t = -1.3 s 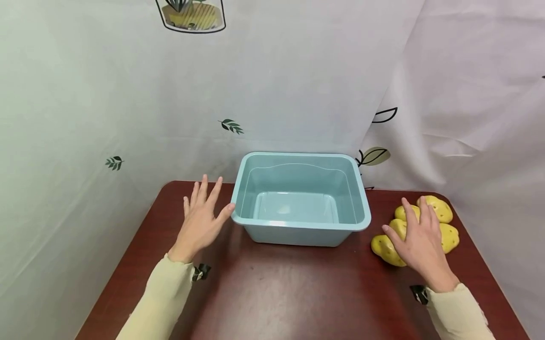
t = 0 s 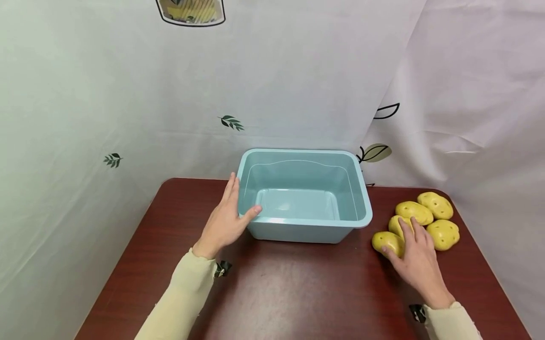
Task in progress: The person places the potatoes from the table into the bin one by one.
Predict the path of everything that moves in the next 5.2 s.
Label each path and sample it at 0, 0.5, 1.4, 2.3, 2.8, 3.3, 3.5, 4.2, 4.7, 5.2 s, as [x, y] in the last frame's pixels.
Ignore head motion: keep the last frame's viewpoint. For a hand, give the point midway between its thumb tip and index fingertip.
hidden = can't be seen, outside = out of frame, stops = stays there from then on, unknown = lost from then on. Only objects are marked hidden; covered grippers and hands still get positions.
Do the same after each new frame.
yellow potato: [388, 245] [388, 245] [387, 246] [387, 246] [386, 246] [386, 241] [387, 238] [392, 231] [394, 223] [396, 215]
right hand: [394, 236] [390, 244] [389, 249] [391, 249] [390, 250] [389, 245] [391, 243] [395, 236] [398, 228] [400, 221]

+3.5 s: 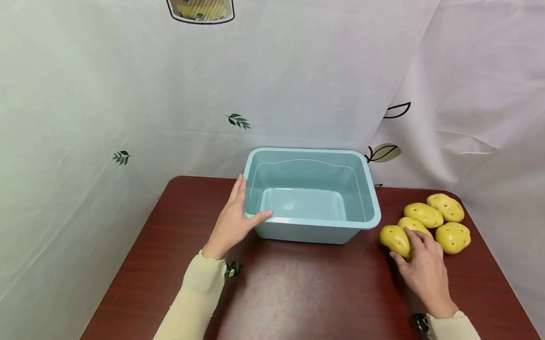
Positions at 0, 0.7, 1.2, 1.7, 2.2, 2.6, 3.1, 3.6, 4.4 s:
yellow potato: [396, 240] [401, 233] [404, 224] [406, 217] [407, 212] [403, 208] [394, 204] [387, 202] [371, 195]
right hand: [399, 245] [404, 237] [407, 229] [410, 223] [411, 217] [406, 213] [397, 209] [388, 207] [372, 200]

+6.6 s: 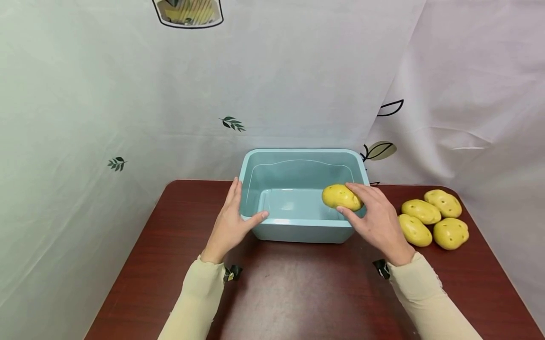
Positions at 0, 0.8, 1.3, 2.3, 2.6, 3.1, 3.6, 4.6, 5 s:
yellow potato: [341, 197] [325, 218] stops
right hand: [340, 198] [345, 197] [360, 196] [384, 203] [392, 206] [401, 213] [407, 221] [411, 228] [411, 231]

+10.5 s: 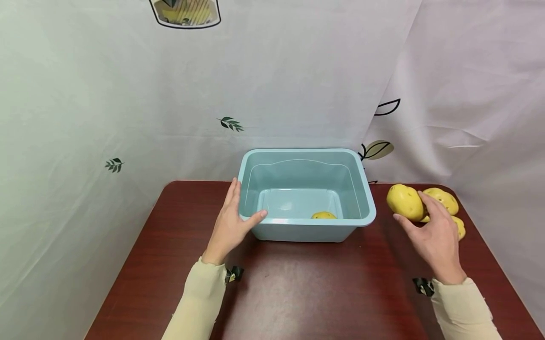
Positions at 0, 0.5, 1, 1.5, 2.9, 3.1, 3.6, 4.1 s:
yellow potato: [405, 202] [403, 198] [401, 195] [397, 192] [364, 185] [360, 186] [351, 185] [344, 185]
right hand: [408, 206] [406, 202] [404, 199] [399, 198] [366, 189] [361, 189] [351, 189] [344, 189]

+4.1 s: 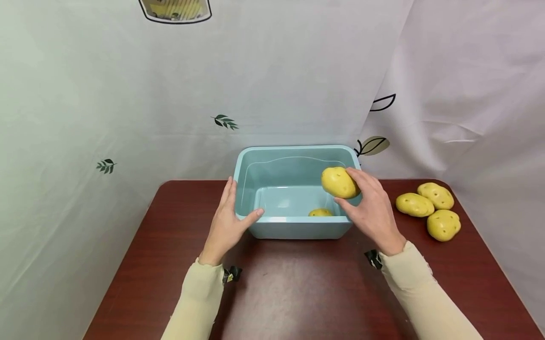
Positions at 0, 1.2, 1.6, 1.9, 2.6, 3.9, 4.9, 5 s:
yellow potato: [340, 182] [331, 199] [323, 201] stops
right hand: [340, 186] [336, 191] [341, 188] [352, 186] [374, 186] [392, 197] [397, 202] [398, 202]

